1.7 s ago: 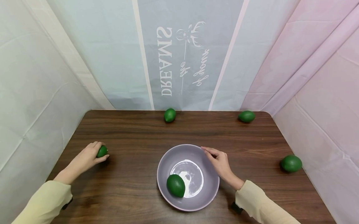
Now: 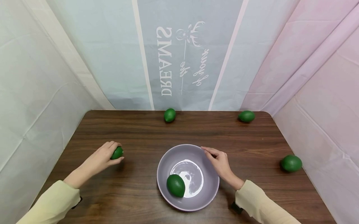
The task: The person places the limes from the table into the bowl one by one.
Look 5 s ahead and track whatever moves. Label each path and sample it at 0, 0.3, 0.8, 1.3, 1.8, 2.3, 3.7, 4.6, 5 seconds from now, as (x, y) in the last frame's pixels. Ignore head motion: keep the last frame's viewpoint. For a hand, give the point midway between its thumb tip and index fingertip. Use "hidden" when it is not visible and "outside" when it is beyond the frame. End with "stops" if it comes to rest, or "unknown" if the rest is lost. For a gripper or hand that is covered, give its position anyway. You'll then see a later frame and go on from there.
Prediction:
green lime: (116, 153) (118, 153) (123, 152) (128, 152) (133, 150) (140, 149) (154, 146) (164, 146) (169, 149)
left hand: (122, 154) (125, 154) (130, 154) (136, 153) (141, 152) (147, 151) (163, 147) (173, 148) (177, 151)

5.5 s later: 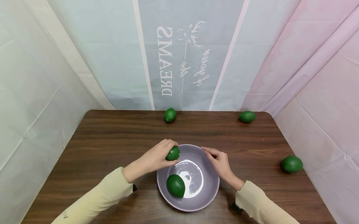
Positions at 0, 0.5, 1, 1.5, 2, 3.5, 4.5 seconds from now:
green lime: (172, 153) (176, 156) (177, 160) (179, 164) (180, 167) stops
left hand: (181, 155) (184, 160) (186, 164) (187, 168) (188, 168) (183, 151) (178, 139)

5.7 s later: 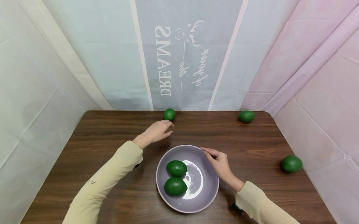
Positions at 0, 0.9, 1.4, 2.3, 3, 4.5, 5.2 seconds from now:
green lime: (169, 115) (169, 115) (169, 115) (170, 115) (170, 115) (172, 119) (172, 123)
left hand: (175, 130) (174, 124) (172, 120) (171, 115) (172, 114) (177, 118) (177, 122)

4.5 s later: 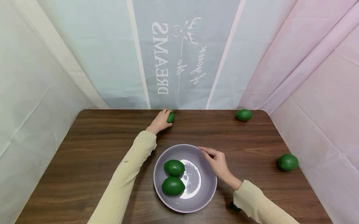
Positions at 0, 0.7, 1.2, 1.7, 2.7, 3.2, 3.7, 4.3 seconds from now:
green lime: (169, 118) (170, 121) (170, 123) (171, 123) (173, 124) (174, 125) (174, 127) (174, 129)
left hand: (174, 117) (174, 121) (174, 122) (176, 123) (178, 124) (179, 125) (179, 127) (180, 129)

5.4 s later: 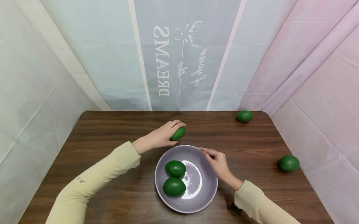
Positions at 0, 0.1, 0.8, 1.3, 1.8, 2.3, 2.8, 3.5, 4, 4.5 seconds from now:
green lime: (178, 133) (178, 134) (181, 136) (183, 139) (185, 143) (188, 147) (189, 150) (191, 154) (191, 157) (192, 159)
left hand: (184, 134) (184, 135) (187, 138) (189, 141) (192, 145) (194, 149) (196, 153) (197, 158) (197, 160) (198, 163)

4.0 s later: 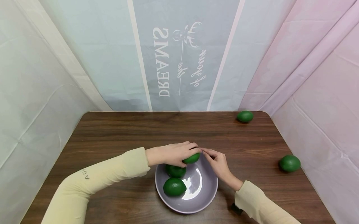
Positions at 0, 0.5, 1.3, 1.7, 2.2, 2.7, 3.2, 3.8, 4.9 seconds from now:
green lime: (191, 157) (192, 159) (192, 161) (196, 166) (197, 172) stops
left hand: (197, 160) (198, 163) (197, 165) (196, 164) (192, 162) (189, 158) (186, 154) (182, 150) (177, 147)

